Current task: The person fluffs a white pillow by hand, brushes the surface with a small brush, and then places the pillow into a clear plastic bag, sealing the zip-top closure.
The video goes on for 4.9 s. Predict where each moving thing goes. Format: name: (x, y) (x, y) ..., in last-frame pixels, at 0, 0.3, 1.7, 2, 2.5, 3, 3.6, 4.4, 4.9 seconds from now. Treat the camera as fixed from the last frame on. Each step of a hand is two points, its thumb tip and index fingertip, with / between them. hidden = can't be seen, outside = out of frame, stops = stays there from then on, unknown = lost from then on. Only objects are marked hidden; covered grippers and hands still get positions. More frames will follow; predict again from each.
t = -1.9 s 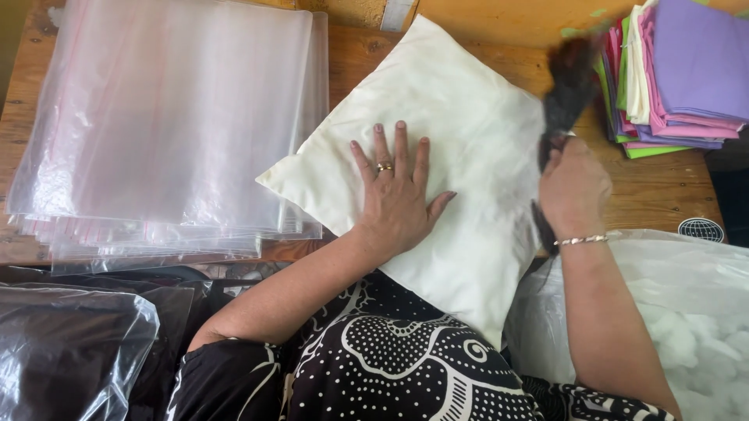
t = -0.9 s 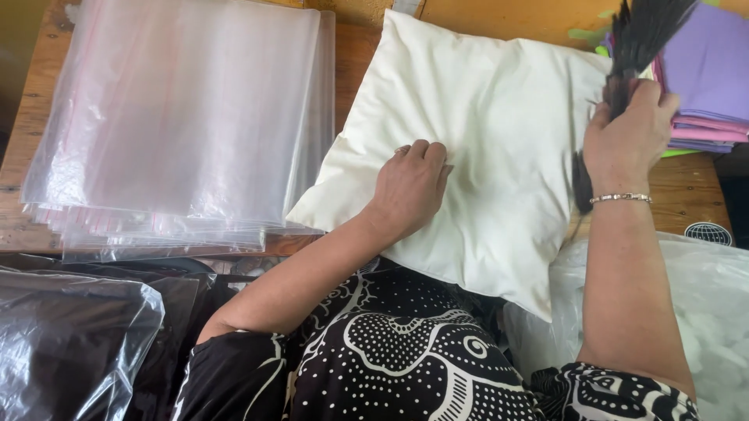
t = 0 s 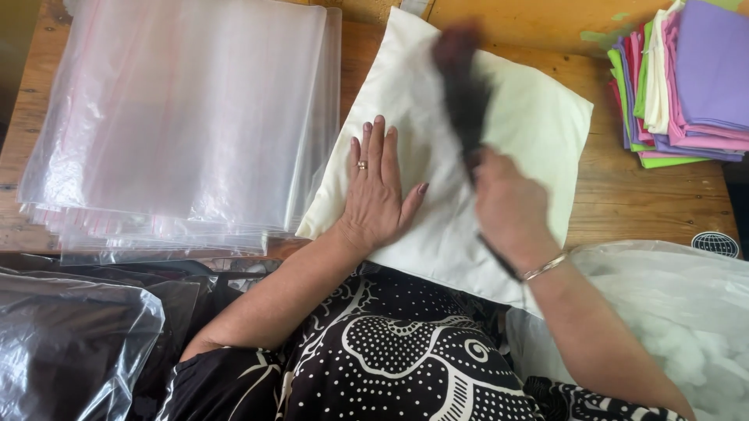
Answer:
white pillow: (456, 164) (457, 155) (454, 165) (451, 176) (451, 172) (457, 160) (452, 173) (442, 170) (443, 171)
black feather duster brush: (470, 123) (446, 116) (458, 103) (506, 85) (516, 101) (432, 138) (612, 114) (606, 155) (606, 155)
clear plastic zip bag: (190, 111) (190, 111) (190, 111) (190, 111) (190, 111) (190, 111) (190, 111) (190, 111) (173, 126)
left hand: (428, 188)/(392, 132) (426, 190)/(389, 128) (429, 191)/(404, 146) (432, 196)/(395, 130) (429, 192)/(395, 143) (430, 191)/(394, 141) (423, 190)/(391, 137) (397, 188)/(387, 153) (286, 150)/(265, 139)
right hand: (488, 174)/(487, 161) (477, 157)/(477, 146) (496, 137)/(486, 124) (516, 125)/(520, 114) (529, 134)/(532, 130) (455, 190)/(455, 165) (604, 145)/(646, 117) (419, 133)/(438, 102) (420, 140)/(437, 107)

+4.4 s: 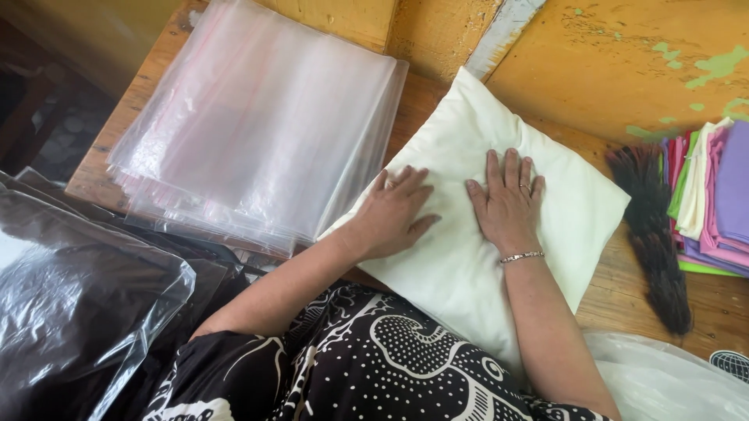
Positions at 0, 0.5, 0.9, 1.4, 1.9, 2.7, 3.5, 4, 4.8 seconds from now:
clear plastic zip bag: (269, 123) (263, 121) (265, 128) (276, 133) (287, 130) (310, 170) (324, 152) (407, 148) (457, 162)
left hand: (436, 223)/(434, 189) (343, 164)/(326, 151) (327, 155)/(286, 131) (322, 137)/(301, 128) (260, 135)/(261, 128) (409, 170)/(402, 137) (339, 171)/(319, 140) (442, 186)/(456, 153) (439, 208)/(474, 147)
right hand: (469, 178)/(492, 154) (467, 184)/(490, 159) (466, 188)/(489, 161) (465, 187)/(487, 161) (465, 188)/(488, 164) (470, 190)/(491, 160) (468, 184)/(490, 159) (471, 184)/(496, 159) (503, 196)/(498, 194)

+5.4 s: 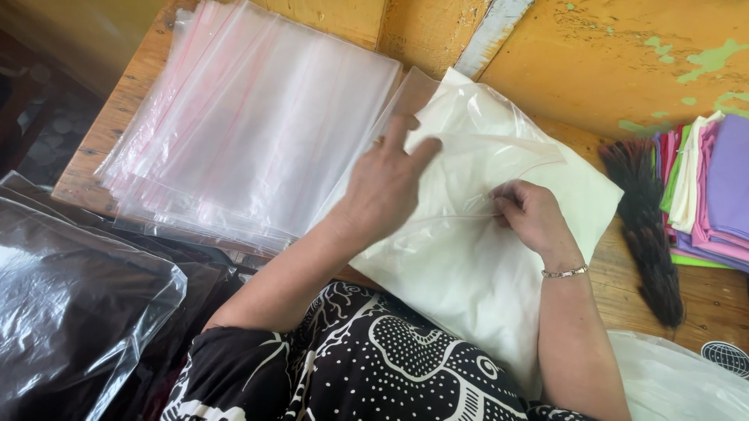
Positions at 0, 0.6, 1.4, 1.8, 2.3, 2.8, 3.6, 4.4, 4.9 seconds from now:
white pillow: (480, 216) (480, 211) (501, 213) (649, 186) (616, 218) (584, 256) (556, 242) (555, 224) (550, 215)
clear plastic zip bag: (445, 158) (414, 152) (435, 149) (457, 166) (437, 186) (428, 151) (442, 129) (507, 109) (505, 102)
left hand: (410, 168)/(431, 149) (423, 223)/(428, 202) (431, 183)/(421, 166) (460, 210)/(470, 161) (513, 243)/(495, 208) (456, 161)/(448, 140) (493, 194)/(522, 179) (437, 173)/(457, 166) (435, 185)/(429, 179)
right hand: (498, 200)/(491, 196) (514, 170)/(557, 129) (495, 238)/(510, 211) (689, 213)/(735, 163) (721, 257)/(723, 202) (628, 262)/(581, 227) (586, 249)/(561, 206) (577, 220)/(555, 180) (582, 217)/(570, 170)

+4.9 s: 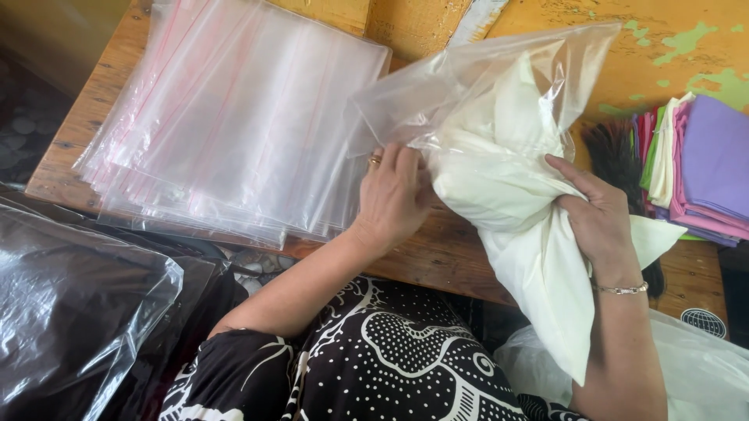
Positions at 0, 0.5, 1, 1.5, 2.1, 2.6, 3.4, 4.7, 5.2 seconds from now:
white pillow: (532, 205) (536, 220) (515, 199) (499, 192) (498, 191) (469, 127) (471, 188) (462, 174) (437, 148)
clear plastic zip bag: (486, 94) (478, 100) (429, 131) (434, 128) (438, 127) (350, 111) (325, 126) (327, 133) (348, 127)
left hand: (420, 178)/(413, 172) (381, 165)/(392, 141) (440, 186)/(423, 184) (447, 209)/(442, 209) (522, 199)/(503, 144) (563, 186)/(540, 104) (485, 168)/(478, 115) (497, 177)/(486, 132) (519, 171)/(503, 115)
right hand: (562, 205)/(550, 159) (569, 216)/(549, 182) (544, 197)/(543, 156) (477, 193)/(474, 183) (497, 178)/(502, 170) (493, 159)/(489, 145) (483, 200)/(495, 179) (535, 190)/(584, 146) (505, 211)/(512, 197)

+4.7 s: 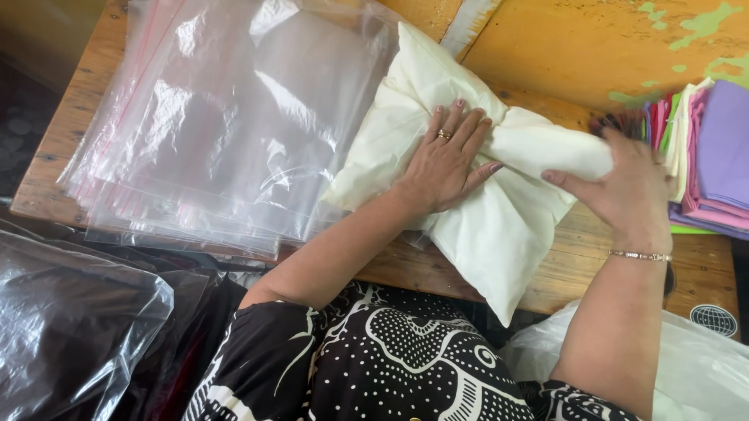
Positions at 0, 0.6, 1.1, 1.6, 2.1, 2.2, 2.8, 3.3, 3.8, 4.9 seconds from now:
white pillow: (462, 164) (436, 137) (420, 121) (503, 135) (450, 123) (439, 122) (425, 128) (419, 117) (436, 128) (444, 152)
clear plastic zip bag: (322, 123) (343, 117) (355, 101) (428, 107) (388, 102) (381, 107) (371, 106) (397, 109) (429, 134) (442, 152)
left hand: (498, 167)/(488, 119) (522, 160)/(506, 101) (570, 183)/(560, 112) (500, 211)/(491, 198) (549, 190)/(514, 179) (553, 150)/(533, 128) (549, 142)/(520, 93) (578, 158)/(553, 140) (634, 217)/(608, 144) (512, 172)/(497, 119)
right hand: (538, 180)/(591, 133) (507, 202)/(514, 187) (525, 184)/(540, 161) (594, 192)/(610, 175) (528, 191)/(545, 168) (517, 195)/(538, 171) (507, 211)/(513, 182) (501, 198)/(510, 194) (517, 188)/(524, 182) (564, 164)/(569, 159)

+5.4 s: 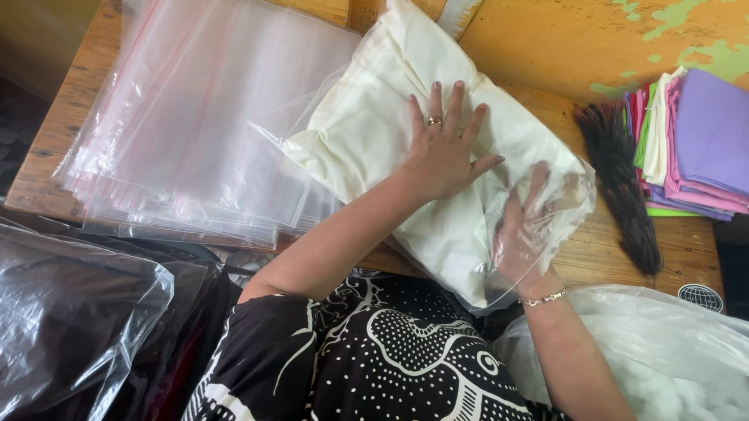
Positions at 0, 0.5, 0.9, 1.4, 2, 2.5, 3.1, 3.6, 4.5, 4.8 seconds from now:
white pillow: (439, 158) (435, 166) (426, 164) (420, 159) (402, 168) (397, 169) (468, 138) (443, 157) stops
clear plastic zip bag: (435, 158) (431, 166) (422, 164) (425, 165) (404, 173) (403, 175) (474, 149) (443, 165) stops
left hand: (502, 159)/(484, 109) (522, 143)/(511, 103) (521, 151)/(512, 115) (531, 162)/(513, 125) (500, 177)/(480, 131) (455, 166)/(428, 118) (508, 191)/(501, 111) (455, 161)/(424, 101) (461, 175)/(430, 114) (467, 168)/(452, 109)
right hand: (494, 217)/(519, 179) (424, 234)/(430, 188) (421, 238)/(427, 201) (467, 199)/(489, 168) (443, 215)/(469, 165) (428, 224)/(445, 169) (457, 184)/(505, 143) (442, 214)/(453, 184) (466, 189)/(487, 153) (483, 191)/(503, 164)

